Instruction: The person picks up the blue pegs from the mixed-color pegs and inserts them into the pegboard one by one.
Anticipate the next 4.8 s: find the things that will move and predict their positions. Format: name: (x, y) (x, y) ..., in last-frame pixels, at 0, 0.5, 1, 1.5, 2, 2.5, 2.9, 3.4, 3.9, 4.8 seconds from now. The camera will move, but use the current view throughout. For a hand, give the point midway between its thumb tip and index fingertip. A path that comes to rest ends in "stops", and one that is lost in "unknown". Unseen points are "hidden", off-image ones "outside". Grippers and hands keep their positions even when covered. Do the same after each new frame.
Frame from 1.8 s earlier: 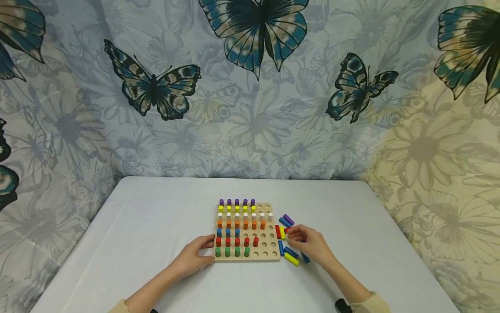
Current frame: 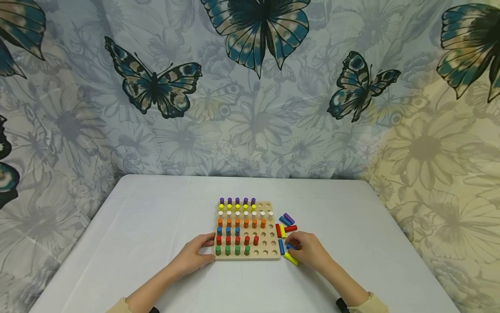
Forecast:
blue wooden peg: (291, 246) (289, 244) (281, 238) (274, 232) (264, 226) (256, 224) (250, 228) (249, 229) stops
right hand: (293, 249) (292, 246) (286, 240) (278, 234) (268, 229) (260, 227) (255, 229) (253, 230) (252, 231) (261, 229)

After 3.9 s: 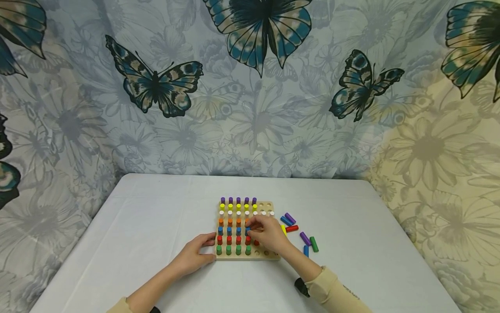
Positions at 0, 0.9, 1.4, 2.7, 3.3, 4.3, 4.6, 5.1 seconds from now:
right hand: (253, 231) (262, 229) (270, 230) (288, 240) (287, 243) (289, 245) stops

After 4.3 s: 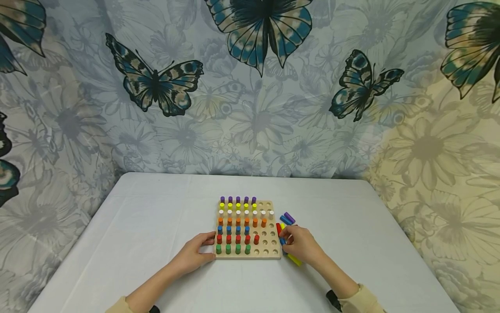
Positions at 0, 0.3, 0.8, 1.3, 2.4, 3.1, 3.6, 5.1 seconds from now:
blue wooden peg: (284, 243) (285, 242) (285, 242) (283, 237) (276, 229) (267, 227) (261, 226) (256, 230)
right hand: (288, 244) (289, 245) (290, 245) (288, 241) (280, 231) (272, 229) (266, 228) (265, 228)

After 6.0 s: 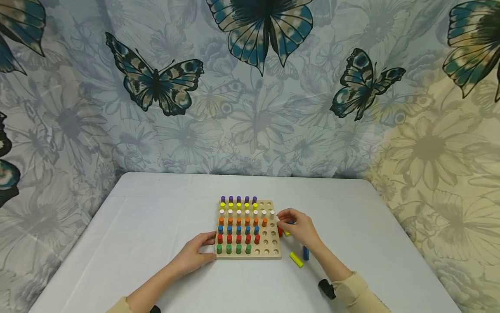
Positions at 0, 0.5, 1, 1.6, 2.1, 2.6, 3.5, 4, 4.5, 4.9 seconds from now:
blue wooden peg: hidden (284, 218) (285, 218) (284, 218) (284, 218) (285, 218) (282, 220) (275, 224) (268, 226) (267, 228)
right hand: (284, 221) (292, 218) (292, 220) (291, 220) (291, 220) (291, 220) (288, 222) (281, 227) (274, 228) (273, 230)

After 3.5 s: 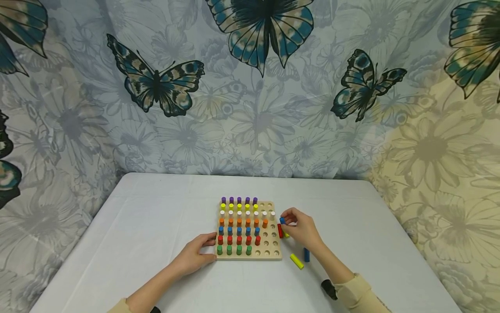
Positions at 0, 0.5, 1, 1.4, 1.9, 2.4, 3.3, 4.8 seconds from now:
blue wooden peg: (283, 221) (276, 225) (269, 227) (268, 229) stops
right hand: (289, 223) (281, 228) (275, 230) (273, 231) (273, 231) (272, 231) (282, 227) (311, 242)

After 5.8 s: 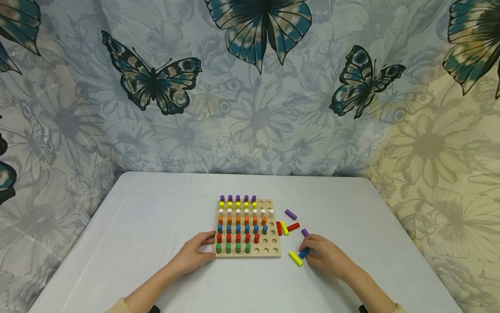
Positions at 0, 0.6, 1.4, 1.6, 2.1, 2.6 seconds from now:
blue wooden peg: (304, 253) (303, 248) (299, 237) (294, 234) (286, 230) hidden
right hand: (310, 257) (307, 252) (304, 241) (301, 239) (291, 234) unknown

